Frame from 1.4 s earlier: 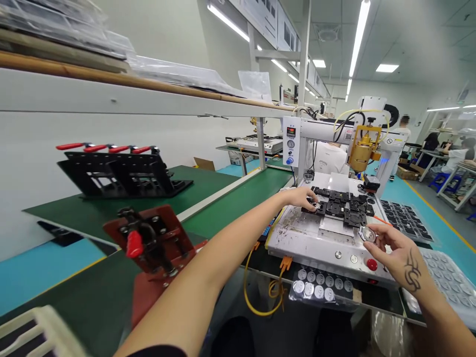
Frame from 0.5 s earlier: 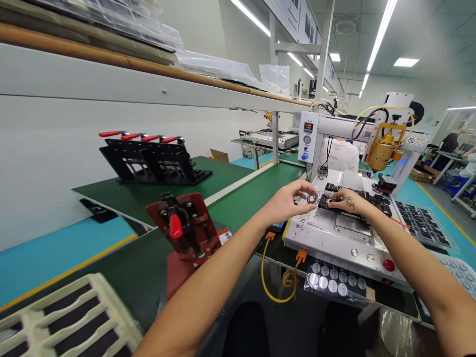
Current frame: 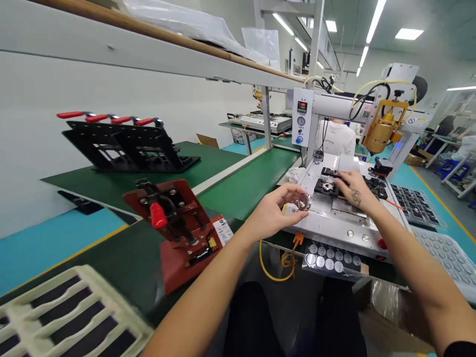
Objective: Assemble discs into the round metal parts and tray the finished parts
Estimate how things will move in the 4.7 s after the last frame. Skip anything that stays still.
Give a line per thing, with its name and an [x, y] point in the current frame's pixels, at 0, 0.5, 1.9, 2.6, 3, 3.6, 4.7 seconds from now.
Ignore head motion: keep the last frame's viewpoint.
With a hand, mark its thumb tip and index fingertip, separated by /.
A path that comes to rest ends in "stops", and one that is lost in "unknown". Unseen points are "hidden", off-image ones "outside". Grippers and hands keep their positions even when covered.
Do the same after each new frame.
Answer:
round metal watch case: [303, 202] [310, 249] [335, 265] [319, 274] [319, 278] [319, 281] [315, 272]
small silver disc: hidden hidden [357, 269] [338, 277] [332, 280] [321, 283] [316, 272]
left hand: [306, 214]/[304, 195] [313, 264]/[311, 247] [338, 278]/[335, 261] [319, 275]/[323, 263] [318, 277]/[324, 265] [320, 280]/[326, 266] [318, 282]/[316, 252]
right hand: [336, 179]/[334, 176] [400, 247]/[412, 252] [358, 267]/[358, 268] [342, 272]/[346, 284] [336, 275]/[341, 286] [326, 279]/[331, 289] [323, 276]/[321, 276]

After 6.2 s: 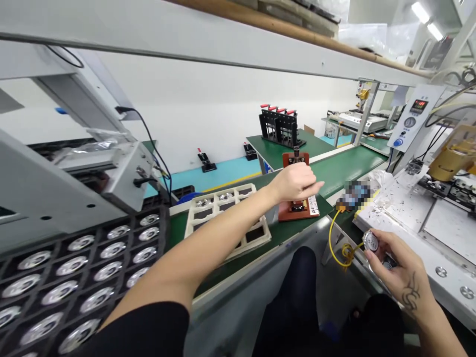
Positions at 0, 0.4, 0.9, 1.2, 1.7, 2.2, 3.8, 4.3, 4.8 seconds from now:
round metal watch case: [371, 241] [342, 214] [317, 203] [307, 202] [296, 203] stops
round metal watch case: [297, 206] [297, 206] [296, 204] [286, 202] [249, 203] [262, 200] [167, 291] [131, 340] [122, 347]
small silver disc: [371, 241] [339, 214] [315, 202] [304, 201] [291, 202] [288, 203] hidden hidden hidden
red-handled toggle press lever: [299, 178] [294, 126] [296, 135] [296, 135] [296, 135] hidden [298, 169] stops
left hand: [323, 183]/[303, 190] [287, 117]/[289, 121] [300, 209]/[300, 203] [290, 208]/[290, 205] [254, 210]/[255, 205] [263, 207]/[268, 196] [164, 300]/[168, 297] [126, 349]/outside [228, 197]/[225, 193]
right hand: [368, 251]/[369, 233] [340, 219]/[342, 208] [317, 209]/[317, 202] [306, 208]/[306, 201] [298, 207]/[298, 202] unknown

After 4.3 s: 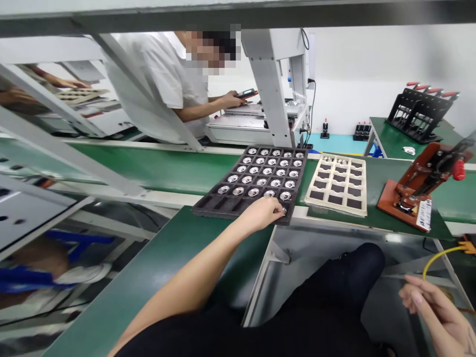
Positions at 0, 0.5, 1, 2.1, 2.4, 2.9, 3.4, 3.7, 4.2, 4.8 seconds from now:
round metal watch case: [342, 161] [340, 161] [373, 165] hidden hidden outside outside outside stops
left hand: [283, 213]/[282, 219] [346, 162]/[344, 158] [371, 167]/[371, 167] outside outside outside outside outside outside outside
right hand: [410, 295]/[405, 280] [391, 299]/[383, 291] unknown

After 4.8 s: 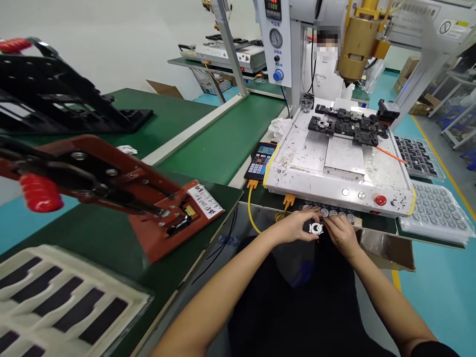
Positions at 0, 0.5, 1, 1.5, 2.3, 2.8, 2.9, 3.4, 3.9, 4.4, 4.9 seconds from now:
round metal watch case: [316, 228] [321, 229] [310, 236] [308, 241] [309, 246] [309, 247] [309, 247] [309, 243] [304, 237] [300, 244] [285, 248]
small silver disc: hidden [349, 227] [331, 233] [329, 239] [309, 247] [309, 248] [310, 248] [310, 242] [303, 237] [300, 243] [285, 248]
left hand: [317, 240]/[320, 226] [321, 240]/[323, 228] [318, 249]/[314, 226] [307, 243]/[313, 227] [306, 245]/[315, 230] [309, 248]/[318, 232] [310, 249]/[318, 232] [310, 251]/[315, 231] [308, 243]/[306, 235] [306, 246]/[305, 241] [293, 244]/[295, 242]
right hand: [327, 225]/[320, 221] [349, 231]/[345, 228] [332, 229]/[335, 230] [333, 235]/[336, 243] [317, 242]/[322, 250] [317, 242]/[322, 250] [317, 243]/[322, 250] [315, 244]/[319, 243] [310, 233]/[312, 233] [306, 240]/[309, 241] [298, 253]/[284, 236]

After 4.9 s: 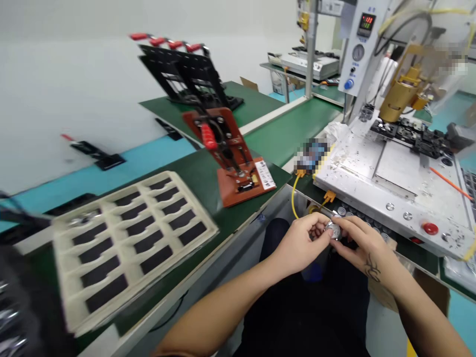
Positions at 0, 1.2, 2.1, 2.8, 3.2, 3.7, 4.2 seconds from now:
round metal watch case: hidden [239, 184] [172, 195] [144, 213] [148, 216] [140, 208] [167, 215]
round metal watch case: [333, 230] [263, 178] [244, 181] [243, 183] [243, 182] [244, 186] [244, 186]
small silver disc: hidden [239, 184] [172, 195] [144, 213] [148, 216] [140, 208] [167, 215]
small silver disc: [334, 230] [245, 181] [230, 183] [227, 186] [226, 185] [201, 193] [201, 193]
red-handled toggle press lever: [209, 137] [209, 137] [209, 137] [209, 137] [209, 137] [166, 66] [155, 136]
left hand: [334, 232]/[335, 232] [231, 184]/[230, 185] [178, 203]/[179, 194] [150, 223]/[159, 209] [151, 226]/[161, 212] [141, 223]/[153, 202] [167, 230]/[178, 207]
right hand: [335, 242]/[329, 222] [266, 184]/[263, 177] [247, 187]/[237, 177] [247, 186]/[241, 180] [244, 189]/[240, 179] [173, 7]/[184, 50] [201, 153]/[175, 150]

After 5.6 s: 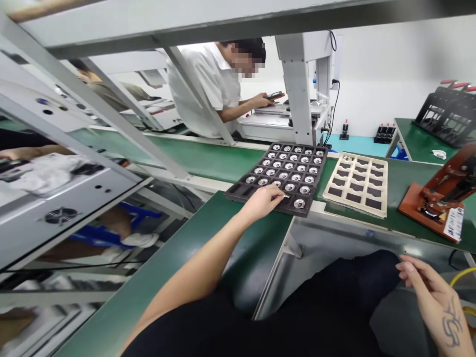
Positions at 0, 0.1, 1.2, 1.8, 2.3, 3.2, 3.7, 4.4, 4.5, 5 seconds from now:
round metal watch case: [347, 161] [347, 161] [381, 161] outside hidden hidden hidden hidden hidden hidden
left hand: [284, 195]/[285, 199] [285, 200]/[285, 204] [383, 163]/[382, 162] outside unknown

